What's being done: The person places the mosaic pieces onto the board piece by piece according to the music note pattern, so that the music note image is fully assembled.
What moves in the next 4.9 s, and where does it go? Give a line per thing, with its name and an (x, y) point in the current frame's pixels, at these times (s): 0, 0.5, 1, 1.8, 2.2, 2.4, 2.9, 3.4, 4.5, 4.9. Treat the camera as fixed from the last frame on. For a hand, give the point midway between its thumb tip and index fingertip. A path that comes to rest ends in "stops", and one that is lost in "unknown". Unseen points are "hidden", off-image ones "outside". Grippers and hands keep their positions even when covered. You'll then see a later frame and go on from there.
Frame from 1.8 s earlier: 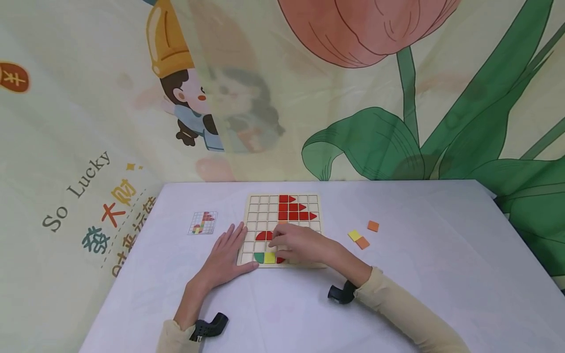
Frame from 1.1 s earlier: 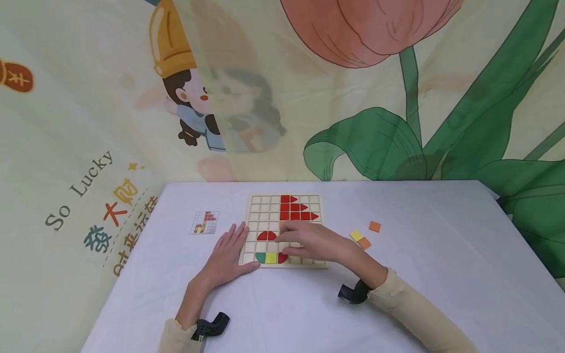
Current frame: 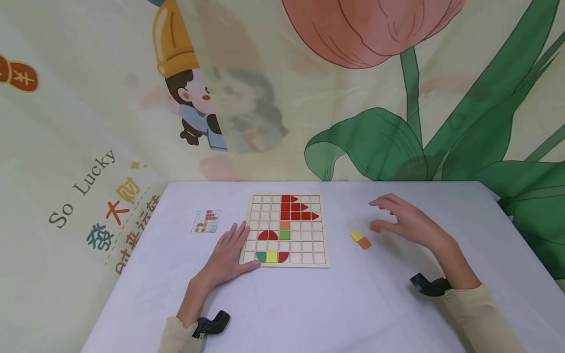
orange square mosaic tile: (375, 227) (375, 227) (375, 227) (377, 228) (377, 228) (375, 225) (355, 226) (306, 233) (282, 245) (282, 246)
right hand: (372, 217) (377, 222) (374, 227) (375, 235) (374, 235) (372, 232) (352, 231) (304, 236) (280, 252) (280, 254)

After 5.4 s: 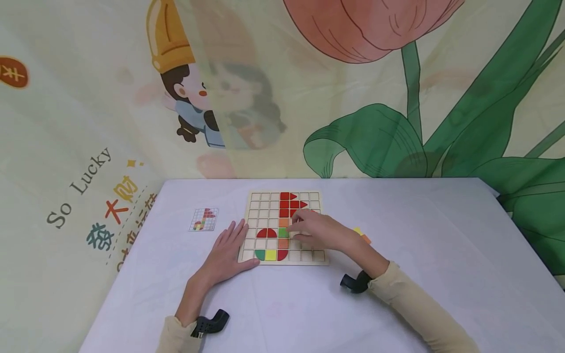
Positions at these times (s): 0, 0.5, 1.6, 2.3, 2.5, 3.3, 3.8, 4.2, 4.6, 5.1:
orange square mosaic tile: (367, 239) (367, 239) hidden (364, 241) (363, 241) (364, 242) (361, 240) (360, 240) (352, 245) (336, 240)
right hand: (289, 239) (308, 222) (354, 236) (363, 246) (363, 246) (363, 246) (357, 246) (354, 247) (346, 250) (332, 244)

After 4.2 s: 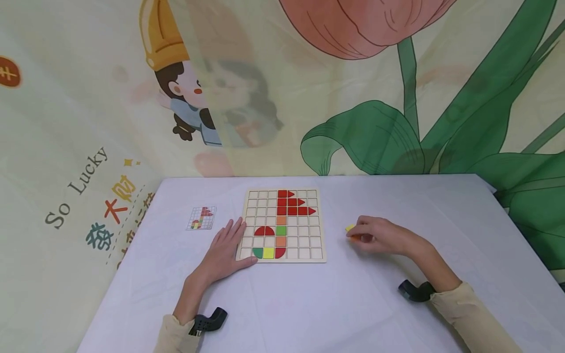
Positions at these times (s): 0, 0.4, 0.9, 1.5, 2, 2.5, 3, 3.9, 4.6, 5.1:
orange square mosaic tile: (357, 237) (349, 242) (333, 238) (274, 241) (260, 241) (263, 240) (258, 242) stops
right hand: (351, 244) (343, 247) (329, 242) (273, 247) (257, 249) (258, 247) (255, 247) (279, 237) (351, 221) (351, 235)

